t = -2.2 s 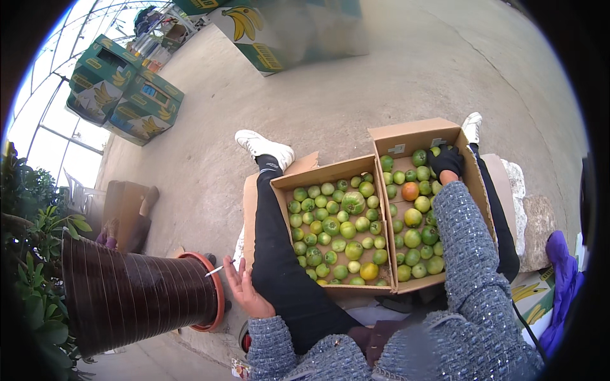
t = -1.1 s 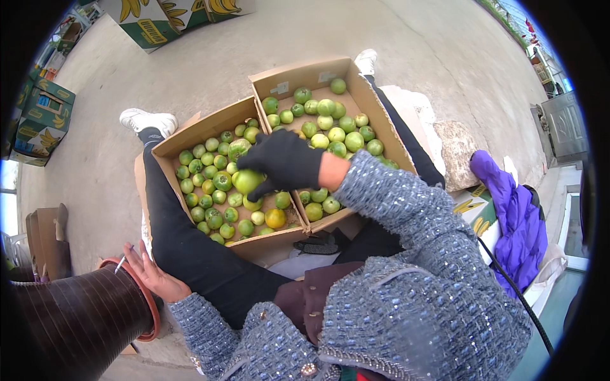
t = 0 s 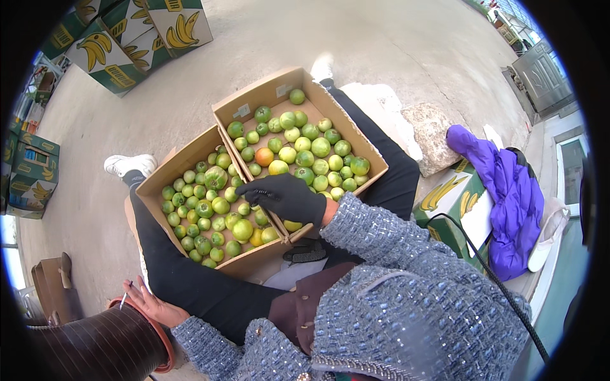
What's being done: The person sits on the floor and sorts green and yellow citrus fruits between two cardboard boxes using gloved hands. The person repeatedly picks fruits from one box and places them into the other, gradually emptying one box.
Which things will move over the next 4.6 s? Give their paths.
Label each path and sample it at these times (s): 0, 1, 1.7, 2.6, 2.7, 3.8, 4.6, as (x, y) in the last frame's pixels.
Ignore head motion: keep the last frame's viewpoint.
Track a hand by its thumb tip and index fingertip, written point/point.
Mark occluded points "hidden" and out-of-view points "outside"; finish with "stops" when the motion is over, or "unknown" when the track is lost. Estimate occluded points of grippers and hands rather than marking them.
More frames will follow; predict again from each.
white cigarette: (123, 301) hidden hidden (112, 282) (115, 283) hidden hidden
round green fruit: (235, 130) (235, 130) (235, 130) (237, 128) (237, 129) (171, 207) (171, 207)
left hand: (140, 290)/(125, 283) outside outside (120, 284)/(118, 283) (121, 284)/(120, 283) outside outside
right hand: (256, 197)/(244, 187) (208, 208)/(198, 187) (301, 129)/(301, 123) (239, 128)/(242, 123) (239, 128)/(243, 121) (225, 148)/(230, 124) (257, 117)/(266, 109)

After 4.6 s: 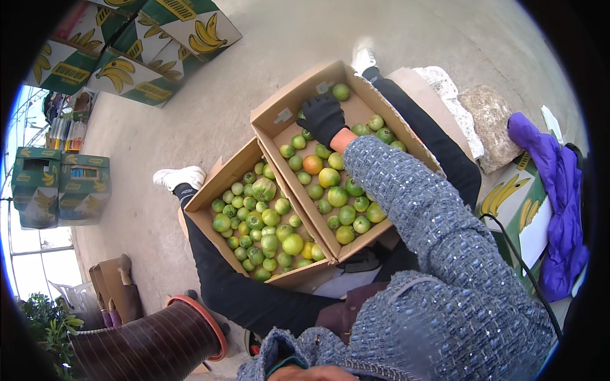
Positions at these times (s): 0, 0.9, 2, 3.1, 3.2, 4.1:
white cigarette: hidden hidden (148, 308) (169, 304) stops
dark green fruit: (303, 115) (286, 116) (255, 168) stops
round green fruit: hidden hidden (316, 107) (208, 212) stops
left hand: outside outside (148, 330)/(134, 303) (190, 296)/(173, 289) (188, 296)/(173, 288) (185, 294)/(170, 287)
right hand: (301, 119)/(309, 109) (275, 121)/(293, 119) (317, 115)/(317, 101) (228, 211)/(228, 206) (232, 207)/(231, 201) (344, 123)/(333, 104)

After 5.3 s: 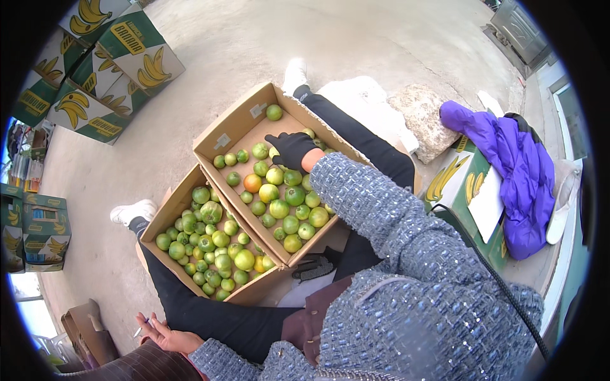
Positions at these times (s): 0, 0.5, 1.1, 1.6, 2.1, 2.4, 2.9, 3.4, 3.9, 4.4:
pale yellow-green fruit: (274, 152) (275, 151) (213, 196) (214, 240) (222, 217) stops
large green fruit: hidden hidden (302, 164) (302, 164) (302, 164) (275, 173) (227, 190) (207, 230) stops
right hand: (278, 162)/(270, 142) (276, 160)/(274, 146) (209, 203)/(208, 194) (226, 262)/(220, 245) (237, 230)/(226, 223) (306, 159)/(293, 157) (238, 196)/(215, 184) (214, 220)/(201, 216) (279, 164)/(272, 145) (181, 146)/(181, 153)

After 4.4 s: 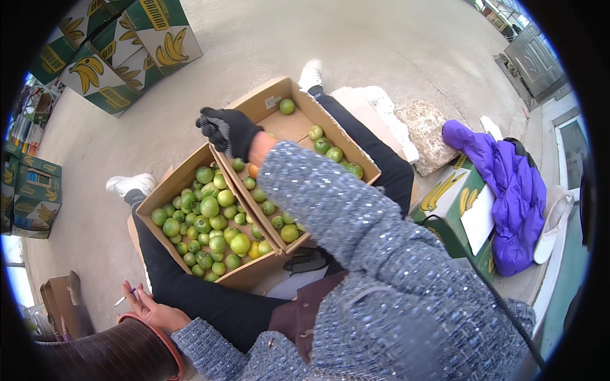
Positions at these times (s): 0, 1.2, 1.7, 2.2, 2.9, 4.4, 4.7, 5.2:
orange-red fruit: (254, 170) (225, 216) stops
yellow-green fruit: (271, 180) (271, 180) (271, 180) (235, 179) hidden hidden hidden hidden
pale yellow fruit: hidden (288, 171) (288, 171) (288, 171) (288, 171) hidden (265, 177) (223, 193)
right hand: (199, 120)/(197, 127) (233, 221)/(219, 208) (268, 158)/(264, 147) (237, 191)/(227, 173) (236, 213)/(230, 211) (264, 168)/(258, 154) (267, 186)/(265, 172) (224, 204)/(214, 183)

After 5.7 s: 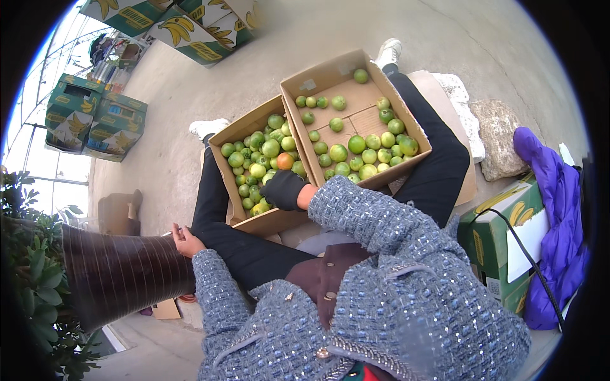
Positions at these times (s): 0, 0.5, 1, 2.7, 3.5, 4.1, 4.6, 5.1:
white cigarette: (174, 227) (180, 241) (180, 239) (181, 236) (182, 238) stops
light green fruit: hidden (337, 152) (337, 152) (337, 152) (337, 152) (298, 129) (245, 209) (246, 205)
left hand: (183, 228)/(174, 223) (194, 235)/(186, 231) (194, 233)/(187, 229) (197, 231)/(189, 226) (195, 232)/(188, 228) (197, 232)/(190, 228) stops
right hand: (274, 196)/(274, 195) (237, 236)/(235, 213) (239, 237)/(236, 212) (249, 211)/(247, 209) (257, 181)/(251, 179) (300, 146)/(293, 127) (253, 209)/(248, 203) (265, 193)/(258, 181)

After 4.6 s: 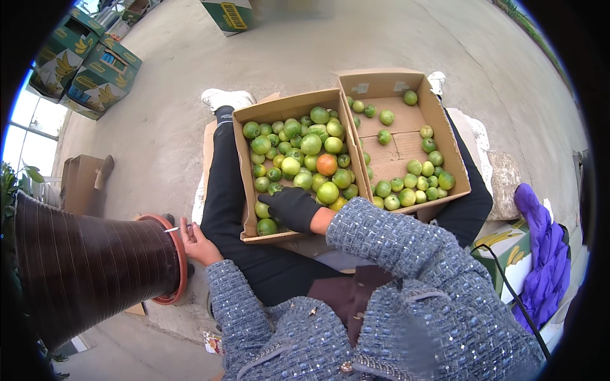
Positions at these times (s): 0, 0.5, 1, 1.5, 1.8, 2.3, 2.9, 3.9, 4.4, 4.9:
white cigarette: (172, 230) (173, 228) (160, 210) (157, 164) (160, 119) hidden hidden hidden hidden (227, 303)
small light green fruit: (386, 117) (386, 117) (386, 117) (386, 117) (386, 117) (386, 117) (386, 117) (383, 129) (382, 136) (316, 136)
left hand: (192, 225)/(182, 217) (194, 224)/(183, 217) (173, 214)/(170, 211) (166, 224)/(165, 224) (177, 134)/(173, 130) outside outside (456, 371)/(503, 358) outside outside/(187, 377)
right hand: (273, 210)/(265, 201) (306, 198)/(296, 180) (381, 165)/(374, 150) (409, 155)/(405, 142) (419, 151)/(418, 139) (403, 171)/(400, 161) (331, 158)/(330, 139) (366, 134)/(370, 125) (372, 124)/(375, 131) (305, 146)/(306, 132)

